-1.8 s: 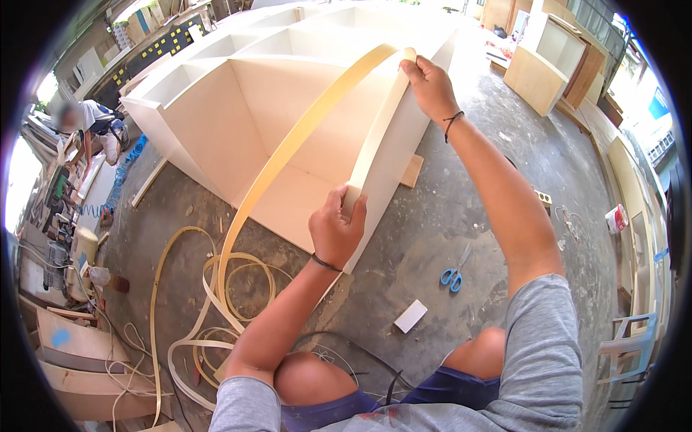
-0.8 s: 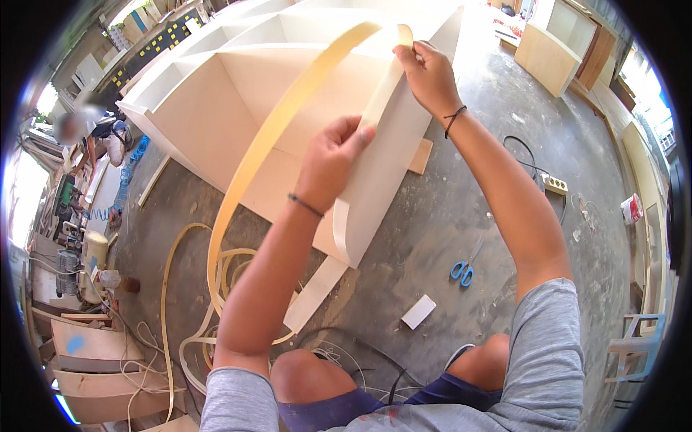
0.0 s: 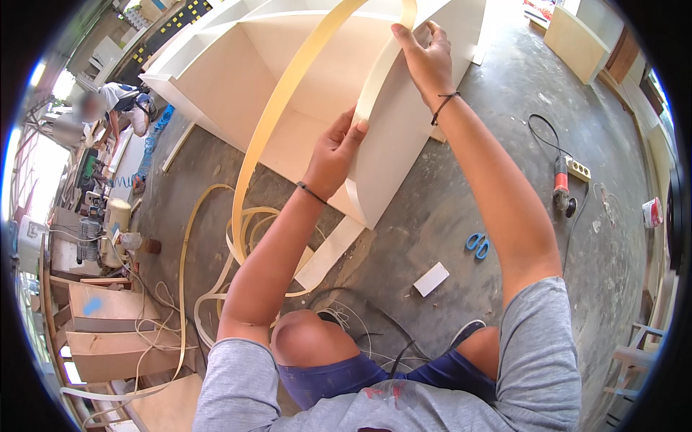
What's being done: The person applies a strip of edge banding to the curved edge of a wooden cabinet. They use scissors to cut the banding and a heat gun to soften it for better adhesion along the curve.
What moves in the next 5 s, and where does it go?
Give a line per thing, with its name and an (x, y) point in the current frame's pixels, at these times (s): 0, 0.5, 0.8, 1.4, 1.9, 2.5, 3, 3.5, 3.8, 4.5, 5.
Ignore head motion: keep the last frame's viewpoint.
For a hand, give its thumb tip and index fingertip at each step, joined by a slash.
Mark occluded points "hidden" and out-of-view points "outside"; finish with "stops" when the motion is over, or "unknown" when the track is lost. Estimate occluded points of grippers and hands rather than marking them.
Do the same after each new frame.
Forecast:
cream edge banding strip: (276, 105) (281, 97) (259, 105) (256, 120) (247, 161) (242, 162) (238, 165) (242, 164) (235, 165) (240, 183) (250, 213)
left hand: (364, 123)/(367, 107) (345, 151)/(362, 147) (341, 147)/(359, 141) (351, 203)/(362, 188) (370, 201)/(358, 193) (369, 208)/(354, 206) (367, 206)/(353, 202) (371, 215)/(359, 214) (372, 219)/(361, 219) (374, 221)/(365, 216) (331, 228)/(331, 226)
right hand: (394, 27)/(430, 27) (391, 39)/(423, 38) (394, 40)/(424, 37) (391, 45)/(421, 35) (404, 35)/(422, 34) (401, 33)/(421, 33) (401, 34)/(423, 33) (403, 33)/(420, 32) (402, 33)/(425, 33) (357, 207)/(389, 159) (370, 216)/(392, 182)

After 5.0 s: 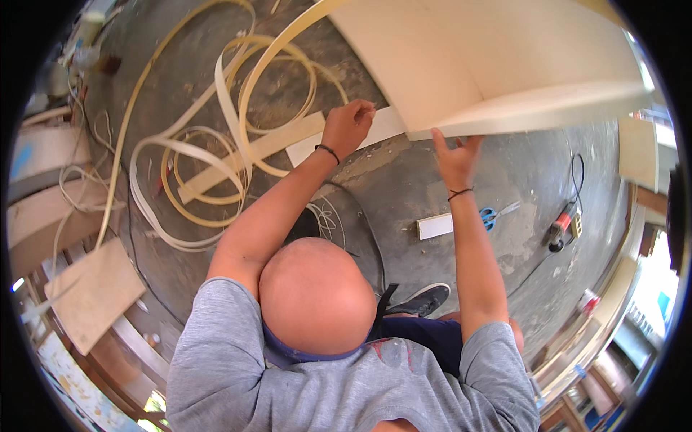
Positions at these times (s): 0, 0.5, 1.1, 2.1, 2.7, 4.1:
cream edge banding strip: (279, 41) (360, 52) (355, 73) (381, 73) (429, 58) hidden
left hand: (372, 114)/(371, 110) (369, 118)/(369, 115) (371, 108)/(370, 105) (337, 112)/(337, 111) (372, 133)/(368, 124) (494, 99)/(481, 80)
right hand: (432, 132)/(474, 115) (420, 141)/(445, 132) (431, 168)/(446, 154) (430, 133)/(436, 131) (413, 152)/(414, 148) (487, 246)/(491, 236)

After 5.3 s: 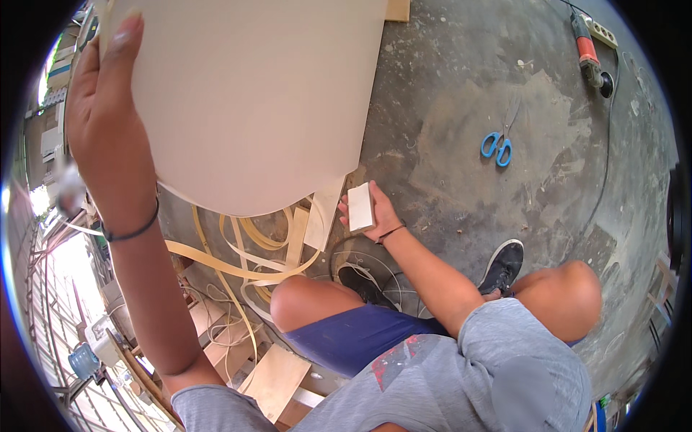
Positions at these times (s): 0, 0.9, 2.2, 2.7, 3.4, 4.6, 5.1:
cream edge banding strip: (189, 252) (175, 237) (79, 182) (165, 125) (161, 168) hidden hidden
small white wooden block: (360, 206) (323, 197) (306, 221) (257, 265) (227, 264) (166, 211) (242, 237)
left hand: (130, 33)/(136, 23) (148, 41)/(142, 19) (154, 7)/(169, 9) outside/(206, 3) (232, 282)/(238, 224) (175, 174)/(144, 172) (246, 228)/(224, 203)
right hand: (372, 180)/(350, 190) (348, 175)/(323, 166) (327, 189)/(292, 195) (270, 208)/(214, 221) (259, 307)/(204, 271) unknown

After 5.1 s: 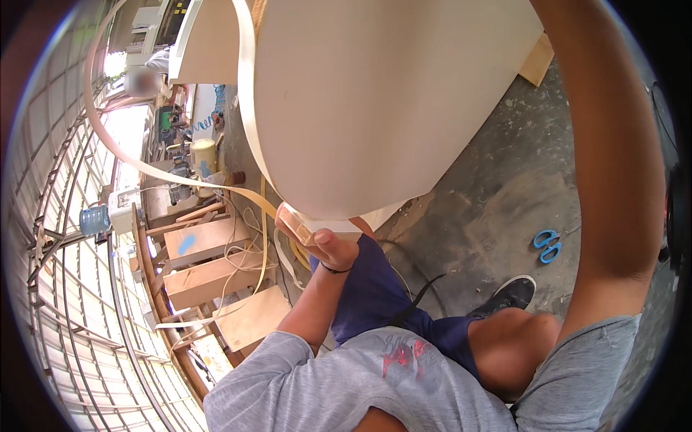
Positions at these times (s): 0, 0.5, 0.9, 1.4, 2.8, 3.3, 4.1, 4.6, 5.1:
cream edge banding strip: hidden (158, 161) (166, 151) (175, 140) (291, 304) stops
small white wooden block: (308, 225) (271, 199) (250, 139) (261, 157) (378, 239) (380, 252) (376, 249) (365, 250) outside
left hand: (319, 232)/(306, 191) (309, 201)/(264, 166) (299, 133)/(249, 117) (298, 157)/(263, 130) (346, 208)/(377, 216) (350, 219)/(394, 218) (355, 224)/(397, 237) (357, 224)/(377, 255) outside

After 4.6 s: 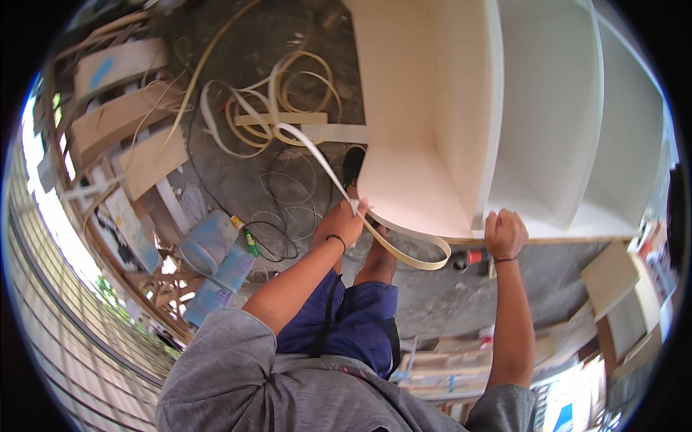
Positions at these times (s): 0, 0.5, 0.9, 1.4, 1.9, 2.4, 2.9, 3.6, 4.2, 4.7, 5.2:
small white wooden block: (355, 205) (297, 307) (358, 338) (409, 358) (375, 375) (346, 374) (327, 373) hidden hidden (291, 393) (286, 401)
yellow heat gun: hidden hidden (219, 369) (219, 369) (219, 369) (219, 369) (219, 369) hidden hidden (291, 404) (283, 421)
left hand: (365, 201)/(352, 203) (289, 304)/(292, 298) (379, 351)/(381, 348) (391, 358)/(393, 354) (360, 374)/(362, 370) (352, 352)/(356, 348) (321, 374)/(323, 370) (281, 356)/(283, 351) (281, 369)/(281, 364) (291, 398)/(292, 389) (296, 402)/(299, 397)
right hand: (494, 213)/(499, 226) (500, 169)/(504, 163) (389, 216)/(390, 208) (354, 287)/(353, 281) (320, 317)/(321, 311) (270, 340)/(270, 335) (252, 357)/(252, 354) (265, 360)/(265, 356) (272, 365)/(272, 362) (285, 395)/(288, 393) (289, 403)/(295, 403)

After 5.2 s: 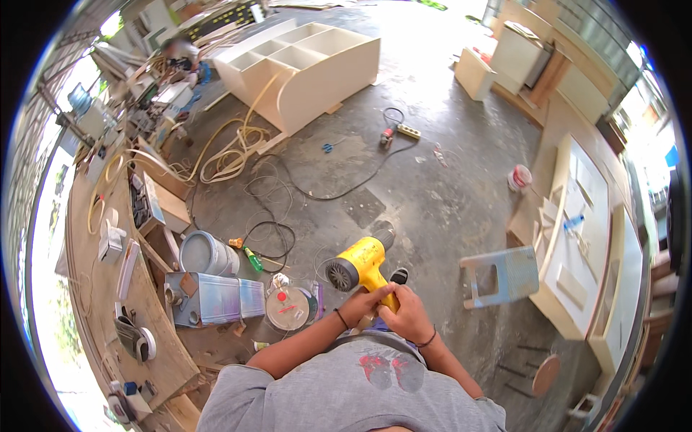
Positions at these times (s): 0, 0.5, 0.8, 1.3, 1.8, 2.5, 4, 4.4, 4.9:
small white wooden block: (366, 303) (294, 166) (245, 138) (294, 91) (344, 104) (356, 125) (357, 120) (351, 127) (337, 130)
yellow heat gun: (362, 265) (243, 130) (180, 140) (255, 81) (306, 118) (316, 154) (320, 154) (321, 162) (318, 156)
left hand: (387, 288)/(392, 290) (255, 141)/(267, 138) (205, 119)/(211, 118) (268, 76)/(271, 81) (323, 95)/(328, 103) (334, 121)/(342, 128) (335, 119)/(343, 125) (331, 128)/(338, 133) (329, 132)/(331, 137)
right hand: (379, 308)/(385, 285) (437, 241)/(437, 236) (436, 195)/(441, 199) (447, 128)/(445, 129) (418, 159)/(420, 161) (390, 133)/(392, 134) (406, 140)/(408, 142) (410, 140)/(412, 143) (383, 133)/(385, 131)

